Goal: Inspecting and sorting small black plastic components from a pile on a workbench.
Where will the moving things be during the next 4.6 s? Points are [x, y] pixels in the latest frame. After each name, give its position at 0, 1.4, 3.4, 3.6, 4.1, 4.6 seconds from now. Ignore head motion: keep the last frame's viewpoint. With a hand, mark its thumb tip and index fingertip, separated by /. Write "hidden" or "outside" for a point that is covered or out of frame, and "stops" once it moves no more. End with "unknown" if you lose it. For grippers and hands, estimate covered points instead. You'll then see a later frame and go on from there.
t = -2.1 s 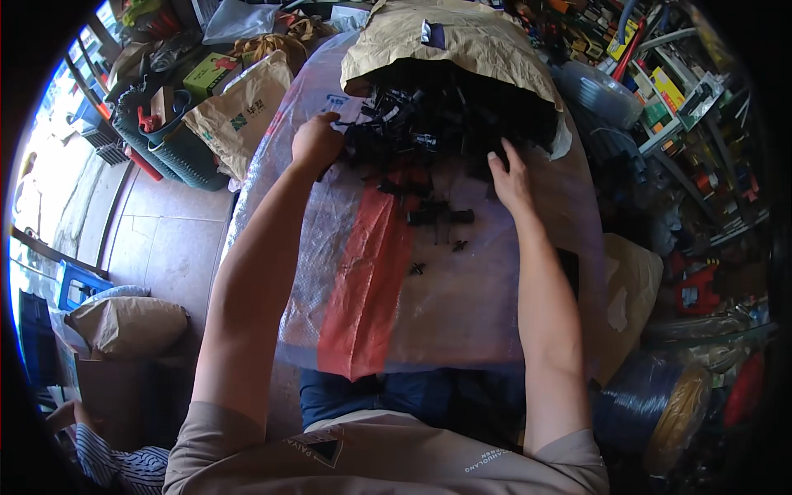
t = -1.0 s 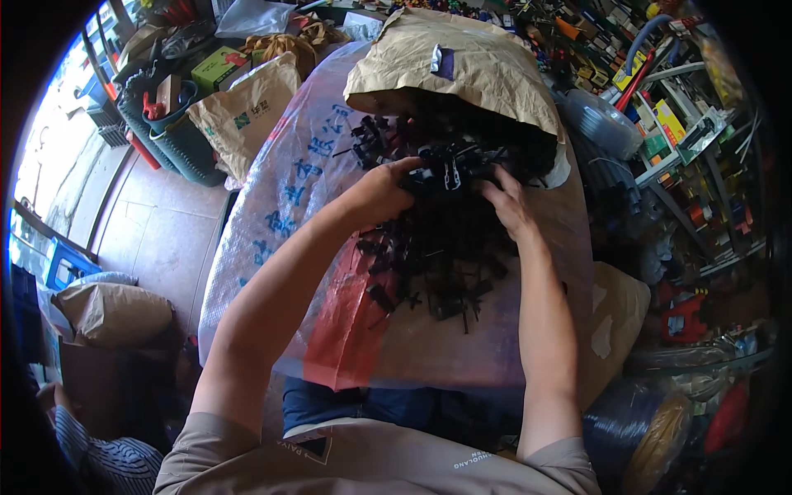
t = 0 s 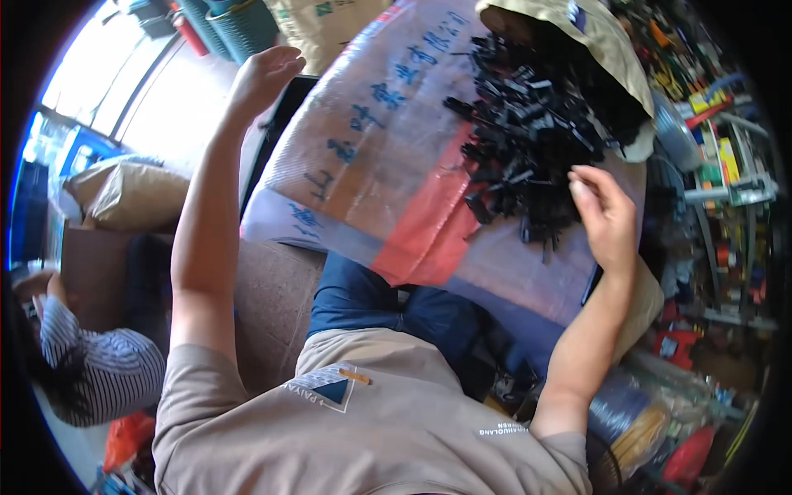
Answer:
small black plastic part: hidden [547, 205] [567, 149] [552, 117] [490, 104] hidden
small black plastic part: hidden hidden hidden hidden [590, 137] [573, 165]
left hand: [303, 61]/[298, 52] [536, 210]/[537, 193] [565, 155]/[563, 150] [551, 111]/[561, 102] [506, 76]/[511, 82] [566, 174]/[573, 143]
right hand: [578, 185]/[577, 171] [544, 224]/[551, 220] [577, 161]/[572, 156] [567, 136]/[566, 138] [586, 149]/[594, 141] [601, 167]/[594, 170]

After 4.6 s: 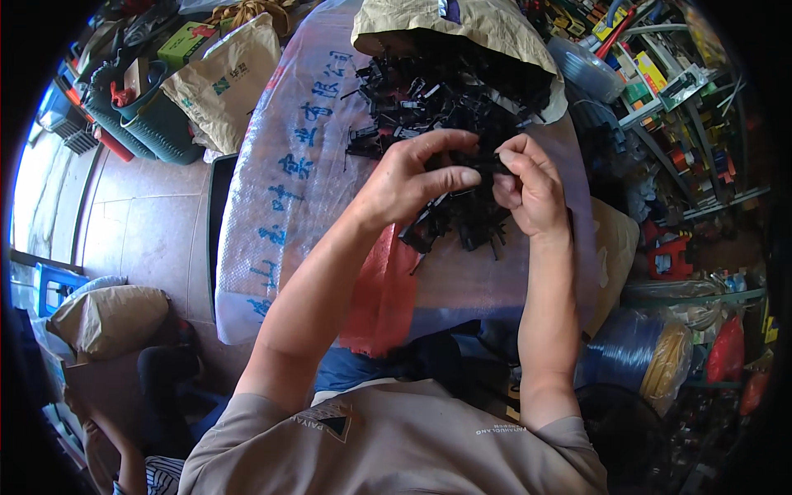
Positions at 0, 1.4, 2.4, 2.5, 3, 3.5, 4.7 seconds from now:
small black plastic part: [480, 162] [481, 173] [485, 184] [483, 179] [470, 182] [399, 154] hidden
left hand: [475, 176]/[473, 141] [464, 160]/[472, 166] [484, 196]/[483, 177] [482, 187]/[483, 175] [474, 188]/[476, 170] [414, 119]/[421, 118] [446, 138]/[451, 123]
right hand: [509, 151]/[504, 156] [492, 184]/[486, 168] [495, 193]/[487, 191] [496, 187]/[485, 184] [482, 186]/[476, 186] [485, 143]/[486, 140] [482, 172]/[483, 149]

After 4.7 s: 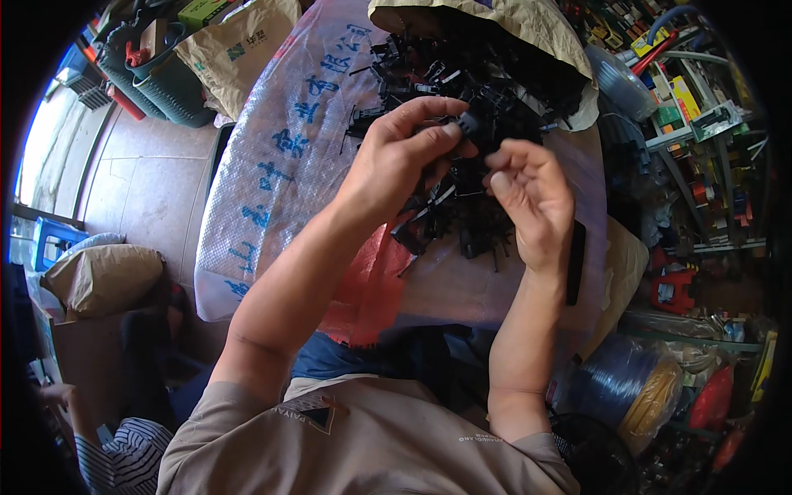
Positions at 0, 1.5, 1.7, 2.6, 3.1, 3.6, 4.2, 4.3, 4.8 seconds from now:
small black plastic part: [470, 126] [420, 121] [470, 148] [460, 165] [487, 164] [478, 162] [223, 92] hidden hidden
left hand: [456, 130]/[465, 113] [425, 119]/[434, 109] [461, 160]/[468, 142] [455, 130]/[474, 140] [480, 168]/[480, 168] [476, 166]/[471, 156] [221, 70]/[203, 62] [252, 76]/[242, 64] [490, 161]/[490, 135]
right hand: [493, 175]/[498, 148] [481, 147]/[480, 139] [480, 168]/[482, 155] [481, 184]/[476, 181] [497, 170]/[496, 161] [493, 170]/[493, 161] [448, 176]/[459, 165] [455, 175]/[461, 168] [523, 164]/[522, 161]

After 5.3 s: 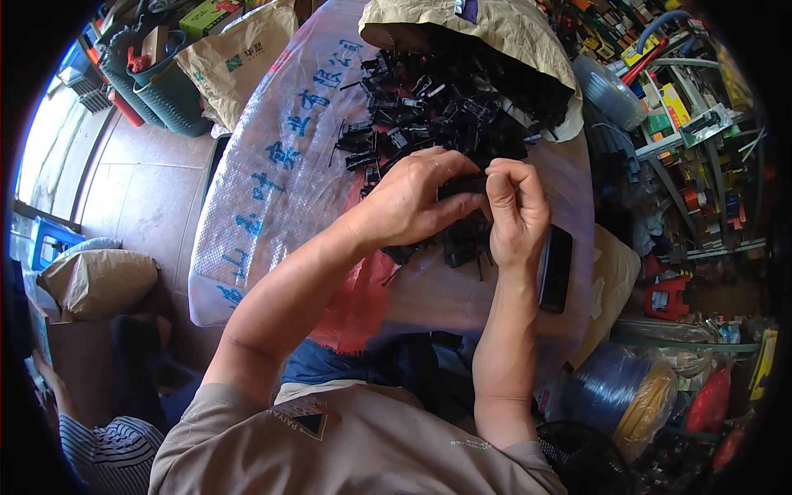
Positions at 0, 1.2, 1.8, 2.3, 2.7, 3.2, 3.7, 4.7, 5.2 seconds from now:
small black plastic part: [468, 184] [463, 183] [466, 175] [440, 160] [387, 172] hidden hidden hidden hidden
small black plastic part: hidden hidden hidden hidden [454, 205] [480, 195] [464, 187] [478, 198] [464, 199]
left hand: [476, 206]/[474, 181] [457, 190]/[459, 172] [457, 190]/[469, 170] [427, 162]/[440, 144] [418, 146]/[421, 147] [468, 213]/[462, 182] [465, 198]/[460, 189] [470, 215]/[470, 195] [453, 214]/[450, 191]
right hand: [493, 174]/[491, 172] [475, 183]/[474, 174] [472, 184]/[472, 185] [445, 207]/[448, 202] [463, 217]/[463, 199] [511, 195]/[502, 180] [478, 198]/[475, 179] [484, 211]/[478, 210] [466, 213]/[461, 214]

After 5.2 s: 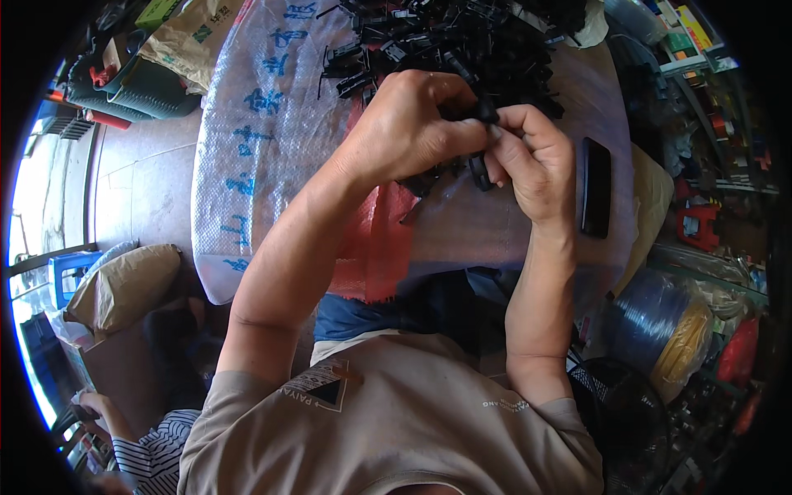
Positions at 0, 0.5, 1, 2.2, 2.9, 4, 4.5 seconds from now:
small black plastic part: [486, 111] [482, 110] [413, 53] hidden hidden hidden hidden
small black plastic part: [417, 184] [417, 184] [403, 177] [482, 93] [494, 93] [368, 70] hidden
small black plastic part: hidden hidden hidden hidden hidden [508, 97] [486, 80]
left hand: [476, 130]/[468, 104] [477, 116]/[488, 100] [406, 46]/[432, 39] [476, 101]/[475, 83] [472, 97]/[476, 89] [362, 30]/[380, 22] [469, 91]/[465, 59]
right hand: [491, 128]/[485, 129] [495, 122]/[485, 118] [400, 186]/[402, 158] [500, 103]/[493, 80] [495, 105]/[490, 100] [493, 105]/[497, 93] [528, 82]/[515, 64]

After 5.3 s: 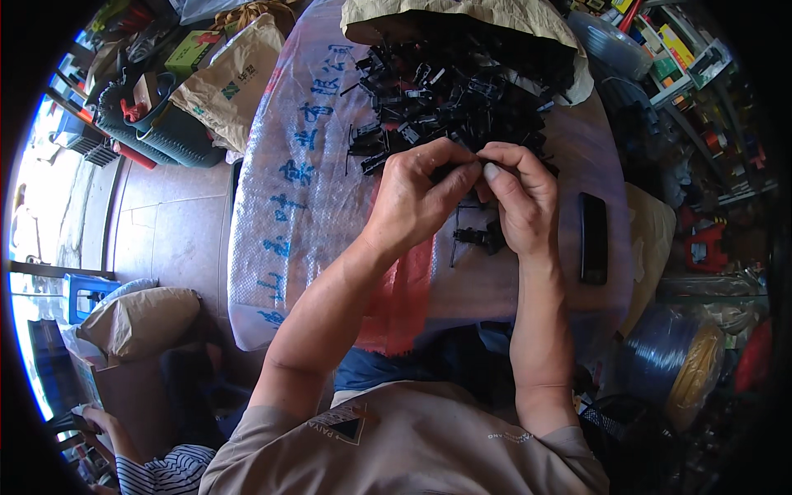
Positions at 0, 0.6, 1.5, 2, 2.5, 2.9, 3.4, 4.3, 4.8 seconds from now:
small black plastic part: [476, 162] [486, 167] [281, 120] hidden hidden hidden hidden hidden hidden
small black plastic part: hidden hidden [476, 180] [448, 199] [485, 165] [515, 165] [495, 163] [508, 172] [466, 150]
left hand: [473, 170]/[474, 166] [479, 176]/[480, 167] [262, 84]/[266, 74] [397, 177]/[405, 160] [460, 164]/[454, 142] [514, 186]/[496, 159] [488, 176]/[488, 163] [499, 184]/[505, 178] [455, 149]/[474, 142]
right hand: [491, 165]/[484, 155] [497, 173]/[490, 171] [485, 207]/[480, 189] [456, 211]/[450, 194] [505, 179]/[502, 163] [538, 164]/[525, 152] [507, 167]/[501, 152] [514, 180]/[507, 183] [485, 232]/[482, 207]

